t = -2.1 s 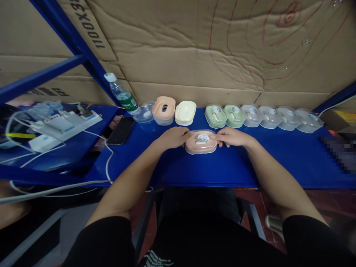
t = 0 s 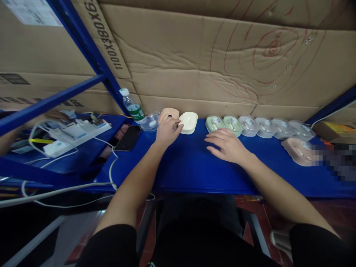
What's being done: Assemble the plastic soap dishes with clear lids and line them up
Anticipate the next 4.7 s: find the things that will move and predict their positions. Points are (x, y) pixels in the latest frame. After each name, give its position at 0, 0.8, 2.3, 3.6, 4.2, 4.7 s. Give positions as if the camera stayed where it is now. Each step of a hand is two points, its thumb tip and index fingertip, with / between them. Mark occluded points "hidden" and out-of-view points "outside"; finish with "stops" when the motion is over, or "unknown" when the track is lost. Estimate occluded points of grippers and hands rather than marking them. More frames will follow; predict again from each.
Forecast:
cream soap dish base: (189, 122) (190, 119) (197, 153) stops
pink slotted soap tray: (169, 116) (169, 116) (167, 110) (200, 137) (198, 150) (196, 150)
left hand: (183, 126)/(182, 123) (187, 132)/(188, 132) (169, 121)/(168, 119) (190, 131)/(190, 130) (191, 145)/(190, 143) (166, 119)/(164, 117)
right hand: (208, 147)/(204, 142) (203, 147)/(200, 141) (205, 148)/(213, 151) (209, 136)/(216, 146) (203, 147)/(215, 157) (203, 147)/(214, 156)

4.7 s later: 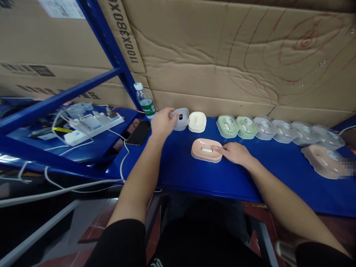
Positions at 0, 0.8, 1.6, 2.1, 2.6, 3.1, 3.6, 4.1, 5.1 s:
pink slotted soap tray: (206, 150) (206, 150) (207, 152) (207, 150) (208, 148) (220, 153) (235, 149) (266, 155) (300, 157)
clear lid with round sticker: hidden hidden (209, 142) (208, 146) (209, 145) (221, 150) (235, 145) (266, 151) (302, 154)
cream soap dish base: (197, 122) (197, 122) (197, 122) (197, 122) (197, 122) (197, 122) (197, 122) (197, 122) (208, 123)
right hand: (214, 148)/(224, 158) (215, 145)/(226, 155) (219, 139)/(227, 153) (216, 143)/(224, 157) (217, 141)/(225, 154) (227, 139)/(234, 146) (214, 159)/(214, 155) (260, 162)/(256, 156) (215, 143)/(213, 134)

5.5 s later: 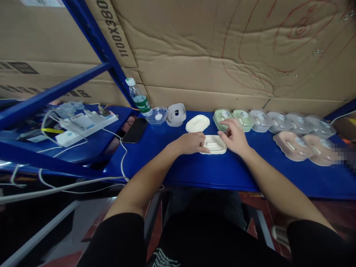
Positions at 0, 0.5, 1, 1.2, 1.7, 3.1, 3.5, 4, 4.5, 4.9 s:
gray slotted soap tray: (176, 113) (178, 113) (201, 122) (214, 127) (213, 140) (208, 144) stops
clear lid with round sticker: (157, 115) (157, 115) (157, 115) (157, 115) (157, 115) (159, 111) (160, 110) (210, 129) (211, 140) (211, 140)
left hand: (208, 152)/(200, 149) (181, 123)/(179, 118) unknown
right hand: (220, 132)/(220, 124) (210, 145)/(208, 141) (219, 130)/(220, 119) (223, 126)/(225, 130) (218, 137)/(229, 146) (214, 140)/(226, 147) (215, 139)/(226, 145) (220, 127)/(224, 134) (217, 134)/(226, 143) (217, 134)/(226, 142)

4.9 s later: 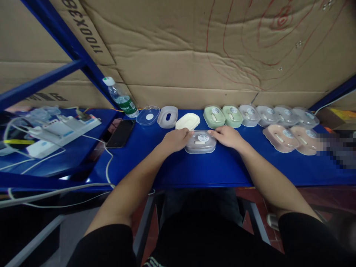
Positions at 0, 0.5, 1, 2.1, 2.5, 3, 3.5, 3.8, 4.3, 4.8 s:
gray slotted soap tray: (200, 142) (208, 148) (238, 141) (260, 138) stops
clear lid with round sticker: (201, 139) (208, 145) (237, 138) (261, 135) stops
cream soap dish base: (188, 122) (188, 122) (189, 122) (196, 139) (190, 145) stops
gray slotted soap tray: (168, 116) (168, 116) (168, 116) (168, 116) (166, 115) (179, 113) (195, 129) (192, 138) (192, 141) (193, 140)
clear lid with round sticker: (148, 116) (148, 116) (148, 116) (148, 116) (148, 116) (148, 116) (148, 116) (148, 116) (148, 116) (163, 115)
left hand: (193, 132)/(188, 138) (203, 138)/(196, 148) (195, 135)/(193, 131) (198, 145)/(186, 148) (182, 127)/(179, 126) (176, 119)/(172, 119) (185, 120)/(185, 119) (182, 131)/(178, 135) (181, 126)/(173, 121) (162, 120)/(160, 118)
right hand: (207, 132)/(217, 140) (204, 138)/(207, 135) (234, 141)/(230, 139) (242, 107)/(242, 117) (209, 133)/(212, 137) (208, 133)/(208, 123) (208, 127)/(213, 137) (201, 131)/(212, 141) (201, 134)/(213, 142) (205, 132)/(209, 136)

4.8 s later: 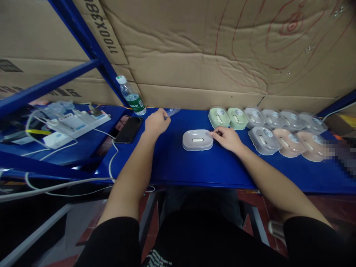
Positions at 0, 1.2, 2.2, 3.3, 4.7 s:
gray slotted soap tray: (197, 139) (202, 139) (219, 154) (249, 143) (249, 143)
clear lid with round sticker: (169, 113) (202, 136) (218, 151) (249, 139) (249, 139)
clear lid with round sticker: (219, 115) (219, 115) (219, 115) (219, 115) (216, 122)
green slotted soap tray: (219, 118) (219, 118) (219, 118) (219, 118) (215, 125)
left hand: (168, 118)/(166, 117) (198, 126)/(197, 124) (206, 142)/(206, 139) (197, 136)/(195, 123) (198, 140)/(193, 123)
right hand: (209, 133)/(213, 136) (208, 146)/(206, 128) (207, 158)/(208, 149) (197, 154)/(198, 130) (208, 138)/(213, 119)

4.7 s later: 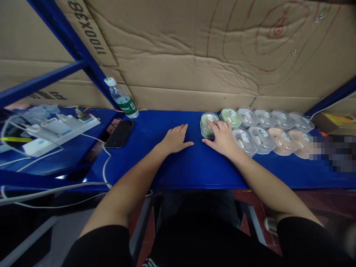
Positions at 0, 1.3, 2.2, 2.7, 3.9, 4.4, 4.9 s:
clear lid with round sticker: (210, 123) (179, 110) (146, 116) stops
green slotted soap tray: (209, 126) (200, 136) (199, 135) (198, 129) (213, 118) (195, 108) (171, 117)
left hand: (193, 142)/(187, 125) (165, 114)/(164, 108) (153, 120)/(150, 124) (178, 120)/(173, 112) (195, 130)/(194, 117) (189, 128)/(184, 123) (177, 126)/(171, 127)
right hand: (203, 140)/(207, 121) (201, 140)/(203, 119) (197, 149)/(195, 139) (199, 139)/(198, 133) (230, 119)/(215, 115) (218, 122)/(211, 117) (201, 138)/(200, 135)

